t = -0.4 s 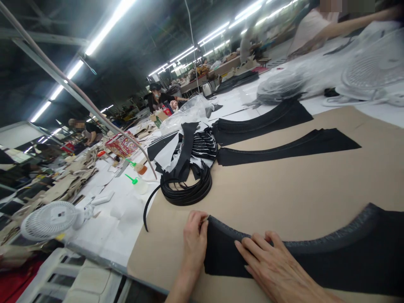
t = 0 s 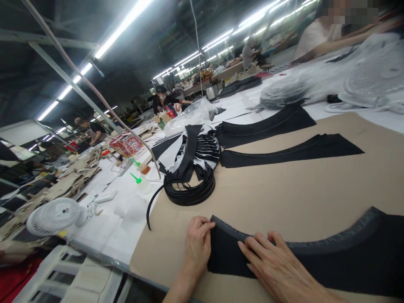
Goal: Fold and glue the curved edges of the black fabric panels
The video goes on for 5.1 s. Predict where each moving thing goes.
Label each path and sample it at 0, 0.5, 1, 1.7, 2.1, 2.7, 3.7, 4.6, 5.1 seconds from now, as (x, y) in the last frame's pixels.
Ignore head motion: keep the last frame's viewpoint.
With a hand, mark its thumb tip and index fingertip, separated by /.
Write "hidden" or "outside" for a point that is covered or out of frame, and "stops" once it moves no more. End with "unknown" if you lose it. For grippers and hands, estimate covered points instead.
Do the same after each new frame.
curved black fabric panel: (314, 267) (306, 265) (303, 262) (298, 259) (296, 260) (288, 258) (271, 252) (270, 251) (280, 252)
left hand: (207, 227)/(217, 223) (218, 227)/(223, 219) unknown
right hand: (249, 255)/(241, 247) (234, 234)/(229, 227) (228, 225)/(225, 226) (223, 224)/(221, 223) (222, 220)/(218, 219) (220, 220)/(220, 224) (216, 219)/(220, 227) (215, 219)/(219, 227) (225, 229)/(217, 226)

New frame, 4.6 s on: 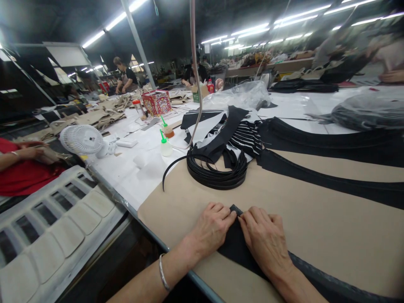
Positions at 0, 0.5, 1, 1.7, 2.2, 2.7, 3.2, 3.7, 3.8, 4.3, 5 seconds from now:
curved black fabric panel: (317, 286) (329, 294) outside outside (342, 302) (342, 302) (344, 302) (328, 294) (324, 291) (310, 284) (303, 279)
left hand: (231, 221)/(238, 215) (229, 220)/(241, 216) (239, 214)/(249, 208) (239, 213)/(247, 217) (235, 211)/(244, 218) (224, 204)/(235, 213) (223, 202)/(239, 209) (225, 218)/(238, 218) (226, 218)/(238, 218) stops
right hand: (244, 215)/(243, 224) (251, 230)/(242, 223) (250, 225)/(247, 213) (253, 222)/(248, 219) (254, 228)/(246, 226) (257, 233)/(246, 225) (256, 232)/(245, 226) (245, 218)/(241, 217) (244, 216)/(239, 217) (243, 214)/(237, 217) (241, 213)/(240, 216)

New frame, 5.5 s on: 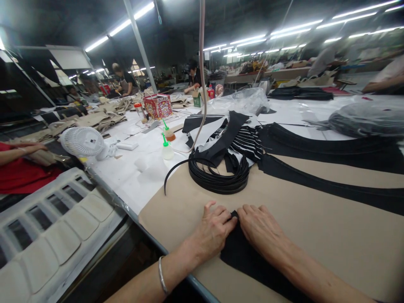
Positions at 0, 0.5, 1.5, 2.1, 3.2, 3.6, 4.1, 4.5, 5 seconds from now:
curved black fabric panel: (308, 284) (309, 285) (307, 283) (312, 288) (317, 291) (319, 293) (320, 294) (319, 291) (315, 287)
right hand: (245, 217)/(241, 222) (248, 211)/(246, 216) (247, 207)/(247, 217) (248, 226)/(241, 219) (247, 235)/(240, 216) (246, 241)/(238, 218) (250, 237)/(240, 214) (245, 238)/(237, 213) (241, 239)/(235, 213)

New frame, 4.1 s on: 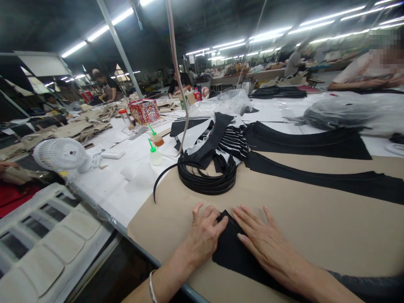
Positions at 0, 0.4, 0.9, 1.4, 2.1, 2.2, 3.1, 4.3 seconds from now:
curved black fabric panel: (304, 281) (303, 279) (299, 276) (300, 276) (298, 276) (299, 276) (304, 280) (331, 297)
left hand: (220, 226)/(230, 219) (220, 226)/(230, 218) (220, 226)/(229, 218) (218, 225)/(226, 222) (219, 226)/(226, 221) (219, 225)/(226, 221) (218, 225)/(227, 219) (246, 235)/(255, 238)
right hand: (239, 235)/(230, 214) (235, 237)/(227, 213) (232, 238)/(224, 213) (232, 237)/(225, 210) (226, 233)/(223, 213) (228, 233)/(222, 212) (235, 224)/(222, 211) (270, 250)/(265, 245)

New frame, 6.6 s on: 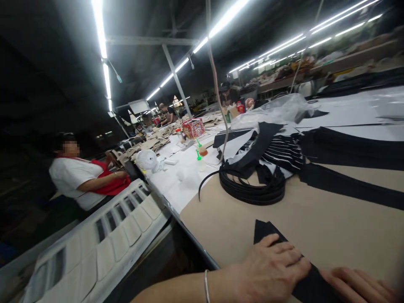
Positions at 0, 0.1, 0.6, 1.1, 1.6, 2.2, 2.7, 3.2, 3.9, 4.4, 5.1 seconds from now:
curved black fabric panel: (344, 295) (343, 294) outside outside outside outside outside outside outside outside outside
left hand: (304, 275)/(309, 266) (304, 278)/(311, 268) (292, 273)/(301, 264) (298, 271)/(321, 279) (314, 279)/outside (335, 297)/outside outside outside (287, 284)/(307, 273) outside outside

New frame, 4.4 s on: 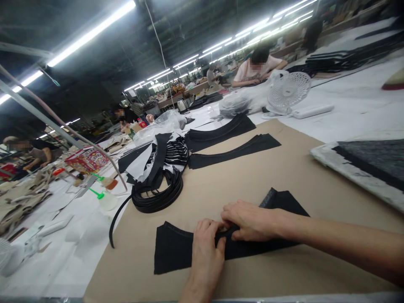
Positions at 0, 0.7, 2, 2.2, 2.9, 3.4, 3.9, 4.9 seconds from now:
curved black fabric panel: (232, 246) (235, 245) (238, 245) stops
left hand: (218, 239)/(225, 229) (220, 239)/(231, 233) (226, 259)/(234, 233) (227, 261)/(233, 232) (228, 260)/(235, 233) (229, 258)/(230, 234) (213, 250)/(216, 234) (212, 256)/(214, 238)
right hand: (235, 238)/(230, 231) (244, 232)/(234, 231) (244, 232)/(244, 238) (245, 233)/(244, 239) (247, 233)/(246, 239) (247, 235)/(239, 237) (248, 236)/(234, 238) (252, 237)/(233, 239)

